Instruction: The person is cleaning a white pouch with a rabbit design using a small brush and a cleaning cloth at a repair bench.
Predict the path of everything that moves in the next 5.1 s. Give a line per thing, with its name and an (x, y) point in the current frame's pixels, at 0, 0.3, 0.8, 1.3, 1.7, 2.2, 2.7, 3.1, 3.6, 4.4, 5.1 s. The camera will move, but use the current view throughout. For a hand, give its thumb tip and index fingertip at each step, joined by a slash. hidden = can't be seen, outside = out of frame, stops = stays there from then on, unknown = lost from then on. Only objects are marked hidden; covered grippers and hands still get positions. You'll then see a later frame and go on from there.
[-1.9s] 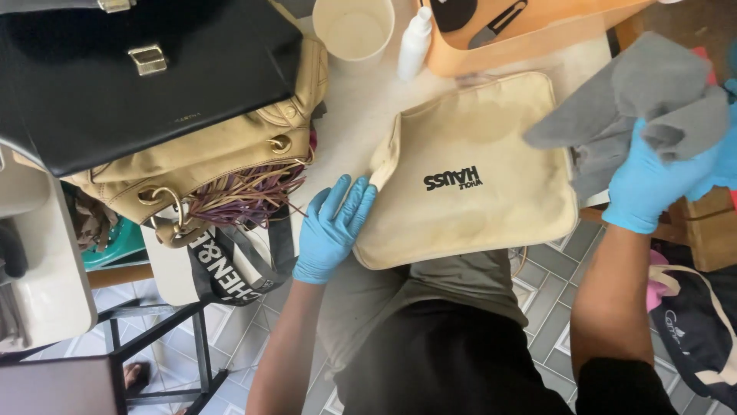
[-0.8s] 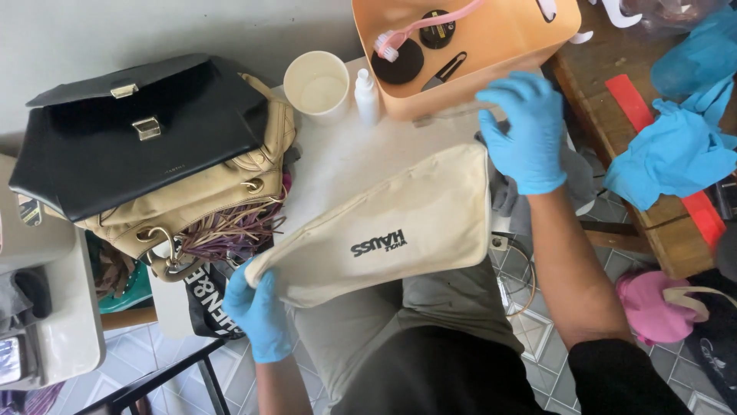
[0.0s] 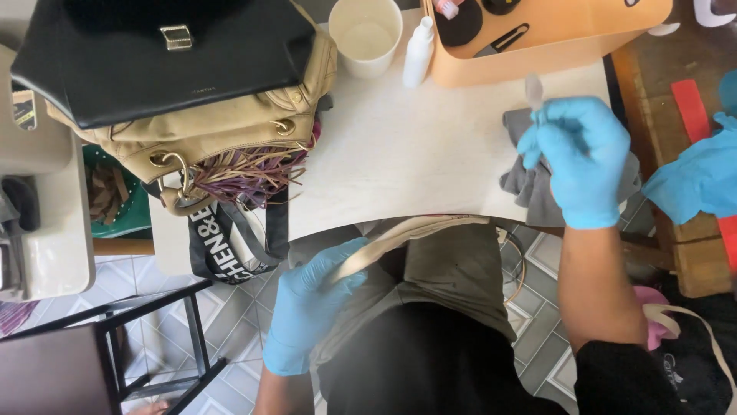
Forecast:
cream pouch with rabbit print: (397, 234) (390, 251) (384, 255) (384, 257) (385, 255) (382, 263) (379, 268) (382, 279) (418, 304) (421, 212) (419, 180)
small clear toothbrush: (537, 110) (465, 264) (430, 299) (449, 303) (468, 275) (441, 285) (488, 252) (482, 272) (690, 311) (513, 288) (497, 239)
left hand: (360, 276)/(359, 245) (386, 297)/(371, 284) (406, 283)/(371, 294) (369, 300)/(386, 305) (365, 313)/(377, 308) (361, 312)/(361, 318) (345, 330)/(329, 334) (337, 345)/(325, 349) unknown
right hand: (541, 124)/(544, 118) (457, 264)/(462, 257) (437, 295)/(434, 279) (453, 295)/(448, 284) (469, 275)/(467, 261) (447, 281)/(448, 262) (472, 261)/(479, 237) (474, 262)/(474, 252) (631, 291)/(611, 270) (518, 288)/(510, 277) (490, 244)/(488, 227)

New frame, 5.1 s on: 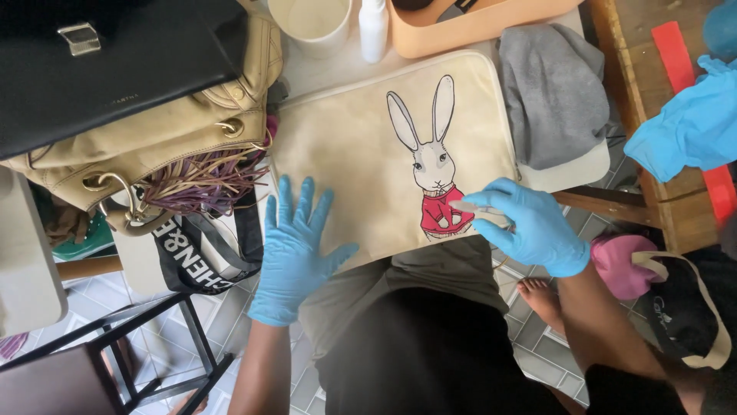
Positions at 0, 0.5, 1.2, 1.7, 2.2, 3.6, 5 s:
small clear toothbrush: (481, 211) (467, 159) (417, 141) (429, 131) (431, 133) (335, 148) (316, 192)
left hand: (354, 251)/(328, 193) (369, 197)/(339, 131) (430, 196)/(407, 133) (412, 185)/(389, 137) (311, 213)/(306, 195) (301, 228)/(275, 178) (299, 229)/(273, 178)
right hand: (472, 220)/(469, 202) (471, 170)/(462, 152) (439, 158)/(428, 144) (431, 144)/(431, 135) (436, 144)/(432, 135) (356, 157)/(342, 152) (336, 193)/(334, 198)

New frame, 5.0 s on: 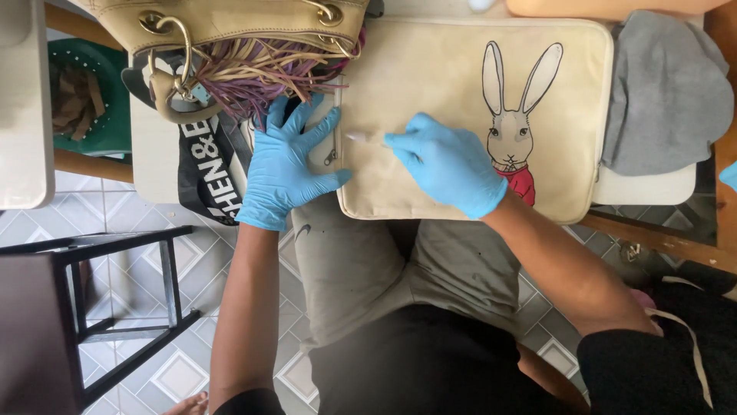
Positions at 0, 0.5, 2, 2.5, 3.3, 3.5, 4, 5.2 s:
small clear toothbrush: (380, 139) (378, 147) (385, 142) (391, 142) hidden hidden hidden outside
right hand: (404, 146)/(397, 151) (402, 150)/(398, 154) (404, 145)/(402, 148) (425, 149)/(407, 137) outside outside outside (478, 16)/outside

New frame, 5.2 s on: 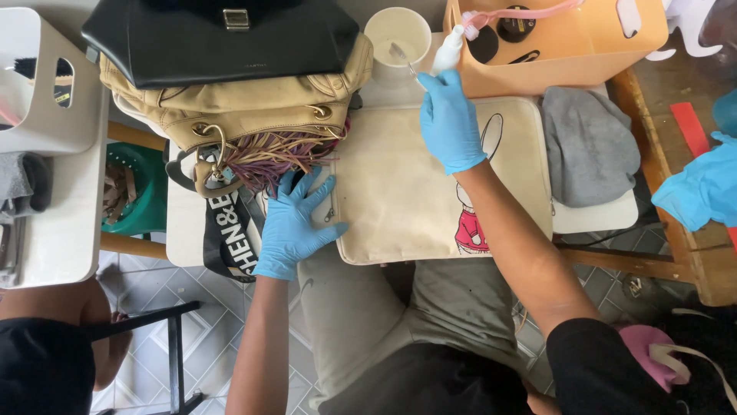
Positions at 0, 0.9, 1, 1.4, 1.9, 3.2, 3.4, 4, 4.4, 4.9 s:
small clear toothbrush: (412, 69) (452, 82) (497, 102) (586, 163) (585, 158) (368, 216) (368, 212) (365, 218) (377, 227) (377, 244)
right hand: (434, 99)/(419, 77) (470, 117)/(464, 99) (514, 145)/(511, 123) (590, 198)/(590, 177) (594, 193)/(593, 170) (392, 238)/(372, 214) (391, 233)/(369, 208) (392, 239)/(368, 217) (403, 247)/(378, 222) (405, 256)/(384, 241)

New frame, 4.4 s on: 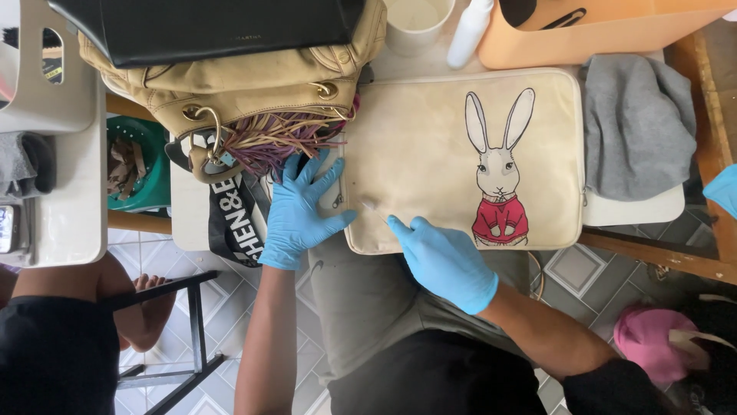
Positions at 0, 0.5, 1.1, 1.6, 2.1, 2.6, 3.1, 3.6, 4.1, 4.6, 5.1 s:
cream pouch with rabbit print: (463, 160) (463, 160) (463, 160) (463, 160) (462, 163) (462, 162) (466, 163) (470, 161) (471, 161) (483, 169) (484, 169)
small clear toothbrush: (386, 216) (386, 234) (384, 251) (418, 243) (388, 269) (379, 253) (391, 270) (398, 263) (405, 256) stops
left hand: (352, 217)/(341, 161) (339, 213)/(344, 162) (339, 209)/(345, 162) (333, 222)/(333, 198) (375, 252)/(374, 253) (378, 258)/(375, 257) (376, 251)/(377, 255) (380, 253)/(379, 254) (381, 252)/(380, 253) (383, 251)/(386, 245) (384, 254)/(387, 251)
right hand: (413, 238)/(386, 210) (415, 248)/(393, 232) (414, 257)/(394, 249) (437, 253)/(425, 240) (405, 278)/(401, 274) (397, 259)/(389, 264) (406, 273)/(400, 279) (413, 271)/(405, 280) (417, 263)/(414, 270) (415, 268)/(409, 270) (413, 271)/(407, 273)

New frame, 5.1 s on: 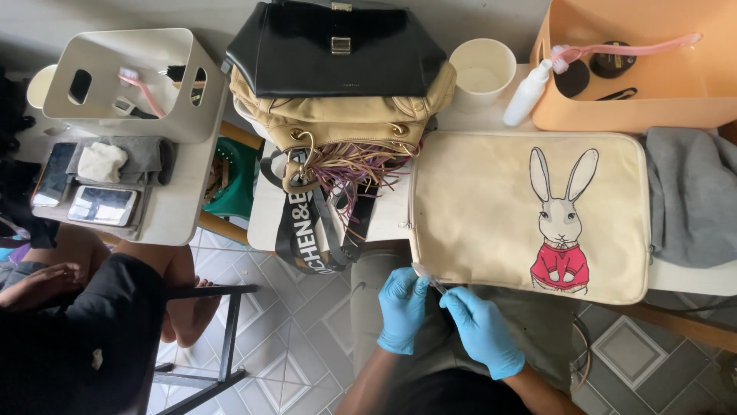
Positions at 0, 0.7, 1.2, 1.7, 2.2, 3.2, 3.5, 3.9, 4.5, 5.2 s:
small clear toothbrush: (438, 286) (436, 289) (441, 290) (444, 289) (444, 285) (446, 290) (444, 288) (442, 293) (447, 295) (492, 308)
left hand: (425, 278)/(428, 276) (427, 280)/(431, 279) (425, 277)/(430, 276) (426, 277)/(427, 271) (429, 280)/(431, 276) (427, 279)/(429, 272) (429, 280)/(430, 274) (432, 280)/(431, 279) (429, 276)/(428, 278) (412, 263)/(417, 276)
right hand: (449, 301)/(442, 304) (448, 303)/(442, 309) (452, 302)/(444, 312) (454, 300)/(447, 311) (454, 300)/(447, 311) (458, 301)/(450, 313) (455, 297)/(448, 309) (450, 300)/(445, 304) (456, 304)/(450, 309) (504, 318)/(491, 328)

